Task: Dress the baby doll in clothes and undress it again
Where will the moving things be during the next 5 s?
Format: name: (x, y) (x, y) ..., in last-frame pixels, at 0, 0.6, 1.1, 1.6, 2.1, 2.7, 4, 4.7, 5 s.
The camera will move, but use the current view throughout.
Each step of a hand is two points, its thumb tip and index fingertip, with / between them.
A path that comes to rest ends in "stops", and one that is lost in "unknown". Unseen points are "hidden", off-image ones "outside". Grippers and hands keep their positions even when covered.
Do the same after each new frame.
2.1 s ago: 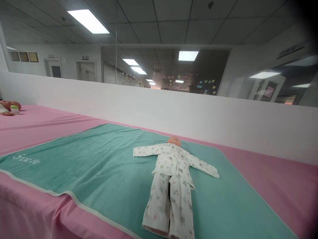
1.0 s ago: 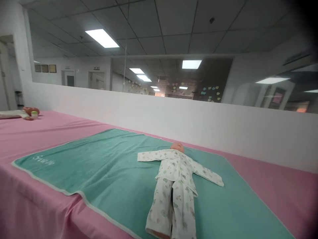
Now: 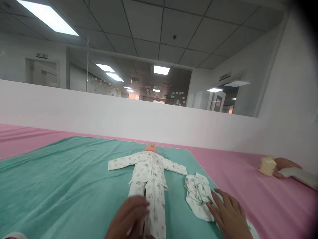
right hand: (209, 206)/(208, 194) (150, 152)/(152, 152) (152, 150)/(153, 155) (157, 150)/(156, 155) (152, 159)/(156, 164) (159, 161)/(160, 165) (156, 172)/(158, 174) (154, 170)/(156, 171) (155, 169)/(157, 170)

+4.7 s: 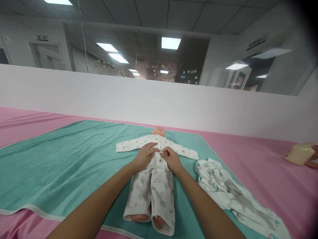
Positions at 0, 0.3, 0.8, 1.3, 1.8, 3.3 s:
left hand: (153, 153)/(159, 152) (154, 153)/(160, 152) (153, 154)/(161, 151) (154, 154)/(161, 150) (153, 155)/(159, 152) (159, 157)/(158, 155)
right hand: (161, 153)/(163, 155) (162, 153)/(164, 154) (163, 151)/(165, 152) (162, 152)/(163, 154) (162, 152)/(163, 153) (165, 148)/(168, 155)

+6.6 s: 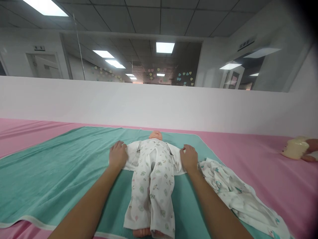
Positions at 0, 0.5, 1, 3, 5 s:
white patterned baby shirt: (132, 156) (126, 154) stops
white patterned baby pants: (151, 186) (151, 186) (149, 184) (155, 179) (157, 170)
left hand: (124, 150)/(127, 148) (140, 155)/(142, 151) (144, 158)/(145, 159) (146, 146)/(151, 147) (149, 167)/(153, 156)
right hand: (183, 150)/(183, 149) (169, 156)/(167, 147) (168, 156)/(164, 150) (169, 147)/(161, 150) (172, 173)/(171, 171)

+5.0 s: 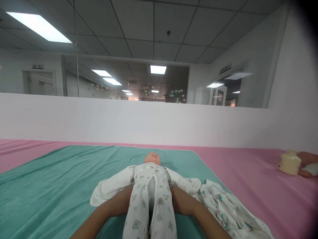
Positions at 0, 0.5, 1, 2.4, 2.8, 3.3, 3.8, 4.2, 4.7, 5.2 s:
baby doll: (152, 173) (152, 178) (152, 180) (156, 180) (156, 180) (156, 181) (154, 183) stops
white patterned baby shirt: (115, 185) (115, 185) (115, 185) (118, 214) (117, 213) (116, 215) (118, 215) (118, 213) (120, 215) (186, 203)
white patterned baby pants: (151, 208) (154, 211) (154, 211) (155, 235) stops
right hand: (169, 207)/(169, 204) (176, 217)/(175, 216) (177, 203)/(174, 207) (143, 183)/(138, 174) (130, 189)/(133, 181) (130, 187)/(132, 177) (130, 192)/(134, 179) (153, 183)/(151, 175) (179, 182)/(176, 175) (186, 179)/(188, 183)

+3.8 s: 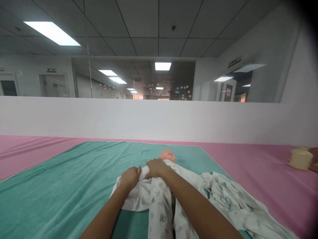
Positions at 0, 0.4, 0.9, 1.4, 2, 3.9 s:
white patterned baby shirt: (138, 195) (138, 193) (140, 194) (195, 188) (197, 188) (191, 183)
left hand: (141, 167)/(138, 175) (139, 169)/(137, 176) (144, 166)/(144, 165) (186, 178)/(184, 167) (182, 179)/(185, 175) (145, 176)/(146, 173)
right hand: (145, 178)/(147, 168) (165, 171)/(162, 164) (187, 172)/(184, 165) (193, 170)/(195, 173) (196, 168)/(197, 171) unknown

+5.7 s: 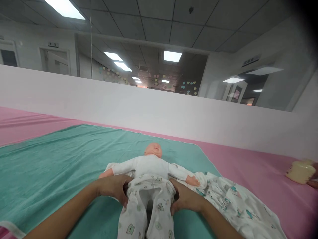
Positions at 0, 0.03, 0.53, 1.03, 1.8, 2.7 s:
white patterned baby pants: (149, 209) (148, 210) (151, 204) (153, 202) (152, 208) (154, 209)
left hand: (126, 205)/(135, 197) (127, 204)/(134, 196) (137, 181)/(133, 185) (137, 182)/(139, 174) (140, 189)/(136, 190) (145, 187)/(133, 192)

